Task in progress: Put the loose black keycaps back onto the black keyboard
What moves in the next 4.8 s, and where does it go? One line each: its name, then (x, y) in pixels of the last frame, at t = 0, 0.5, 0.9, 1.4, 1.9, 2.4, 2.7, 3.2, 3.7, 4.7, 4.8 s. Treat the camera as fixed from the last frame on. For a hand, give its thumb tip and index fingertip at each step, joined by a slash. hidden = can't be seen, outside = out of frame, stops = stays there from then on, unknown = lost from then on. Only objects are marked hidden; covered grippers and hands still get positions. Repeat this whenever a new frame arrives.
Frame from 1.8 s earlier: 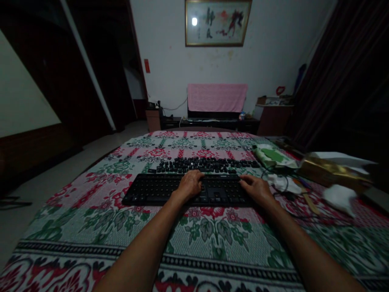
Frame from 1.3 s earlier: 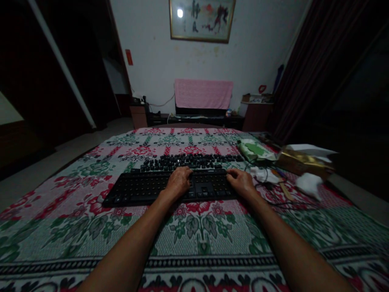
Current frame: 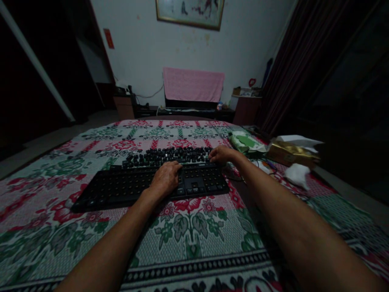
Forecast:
black keycap: (210, 157) (219, 168) (217, 173) (218, 174) (219, 175) (221, 174) (215, 171) (200, 173) (204, 176) (224, 181) (224, 181)
left hand: (178, 173)/(183, 168) (178, 173)/(183, 169) (178, 173)/(183, 168) (178, 173)/(183, 168) (177, 173)/(183, 168) (177, 173)/(183, 167) (197, 174)/(199, 167) (200, 175)/(201, 179) (203, 176)/(206, 180) (190, 175)/(194, 173) (190, 175)/(194, 174)
right hand: (212, 161)/(210, 160) (223, 172)/(219, 167) (222, 177)/(217, 172) (225, 178)/(218, 176) (224, 181)/(215, 173) (223, 181)/(221, 173) (218, 178)/(215, 169) (205, 183)/(198, 171) (210, 185)/(202, 176) (232, 188)/(223, 179) (231, 190)/(224, 183)

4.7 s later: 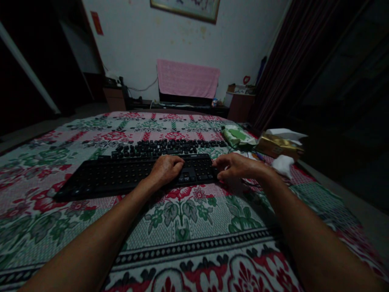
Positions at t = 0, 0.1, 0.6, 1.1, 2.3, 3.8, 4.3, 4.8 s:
left hand: (181, 164)/(185, 163) (181, 164)/(185, 164) (181, 164)/(185, 163) (188, 168)/(191, 165) (212, 179)/(215, 173) (211, 179)/(214, 174) (211, 178)/(216, 173) (210, 178)/(212, 172)

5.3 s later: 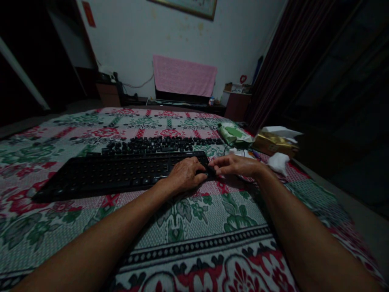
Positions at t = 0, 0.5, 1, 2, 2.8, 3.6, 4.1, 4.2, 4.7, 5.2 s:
black keycap: hidden hidden hidden hidden hidden (193, 148) (192, 149) (193, 148) (188, 152) (185, 153)
left hand: (206, 175)/(207, 171) (206, 176)/(207, 172) (206, 176)/(206, 172) (207, 177)/(211, 171) (189, 163)/(191, 161) (173, 156)/(173, 157) (173, 156)/(174, 156) (174, 156)/(175, 156) (186, 156)/(189, 153) (183, 154)/(185, 158)
right hand: (219, 173)/(210, 169) (217, 175)/(209, 172) (218, 176)/(208, 172) (218, 176)/(209, 173) (213, 168)/(208, 169) (191, 150)/(194, 149) (191, 150)/(194, 150) (193, 148)/(196, 149) (191, 155)/(191, 153) (187, 158)/(185, 151)

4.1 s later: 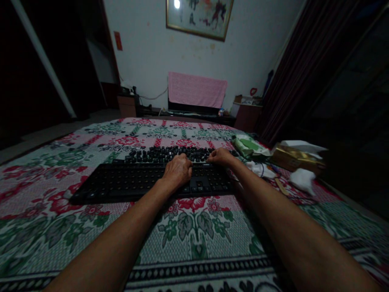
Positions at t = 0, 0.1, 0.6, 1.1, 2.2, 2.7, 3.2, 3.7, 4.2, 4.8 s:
black keycap: (208, 160) (209, 159) (207, 164) (205, 164) (224, 180) (224, 179) (224, 181) (225, 181) (223, 182) hidden
left hand: (192, 167)/(192, 167) (193, 166)/(192, 166) (206, 167)/(207, 165) (203, 166)/(205, 170) (210, 176)/(213, 177) (210, 177)/(213, 178) (219, 185)/(225, 183) (219, 185)/(226, 182) (219, 186)/(221, 185) (185, 165)/(184, 167)
right hand: (208, 161)/(210, 161) (209, 159)/(212, 160) (210, 167)/(210, 164) (208, 169)/(205, 163) (227, 185)/(224, 182) (227, 184)/(225, 181) (227, 185)/(226, 182) (228, 183)/(226, 183) (227, 184)/(226, 184) (224, 173)/(224, 172)

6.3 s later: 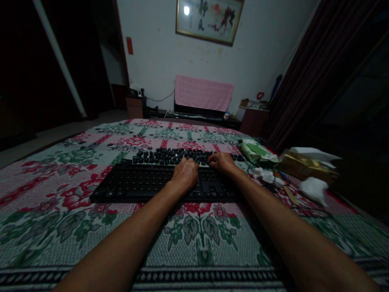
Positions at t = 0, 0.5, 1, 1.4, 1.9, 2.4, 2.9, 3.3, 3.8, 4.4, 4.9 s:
black keycap: (209, 162) (212, 160) (216, 172) (215, 172) (230, 171) (231, 184) stops
left hand: (198, 170)/(199, 169) (200, 169)/(201, 164) (215, 173)/(216, 177) (214, 173)/(215, 177) (212, 176)/(215, 174) (213, 176)/(215, 174) (213, 176)/(215, 175) (214, 177)/(217, 176) (221, 190)/(231, 189) stops
right hand: (212, 163)/(209, 161) (215, 162)/(212, 161) (220, 175)/(216, 171) (219, 175)/(214, 171) (234, 175)/(230, 171) (238, 190)/(231, 187) stops

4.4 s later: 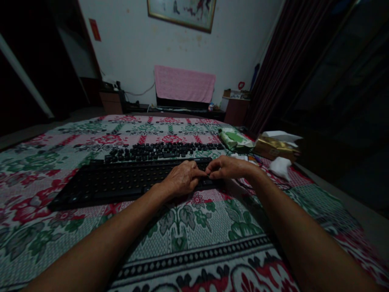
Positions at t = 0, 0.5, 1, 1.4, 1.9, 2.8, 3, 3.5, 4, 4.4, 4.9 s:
black keycap: hidden hidden hidden hidden hidden (184, 154) (184, 154) (196, 159) (192, 160) stops
left hand: (199, 179)/(207, 175) (198, 179)/(206, 176) (199, 180)/(210, 179) (201, 180)/(207, 182) (189, 174)/(199, 173) (168, 161)/(170, 163) (168, 161)/(169, 163) (180, 163)/(184, 162) (189, 163)/(191, 166) (188, 162)/(188, 170) (187, 162)/(187, 170)
right hand: (213, 177)/(207, 177) (212, 178)/(207, 176) (212, 179)/(208, 177) (212, 179)/(209, 177) (211, 176)/(209, 177) (186, 156)/(183, 152) (186, 156)/(185, 154) (199, 160)/(198, 158) (195, 163)/(194, 159) (194, 165)/(192, 159) (193, 167)/(192, 161)

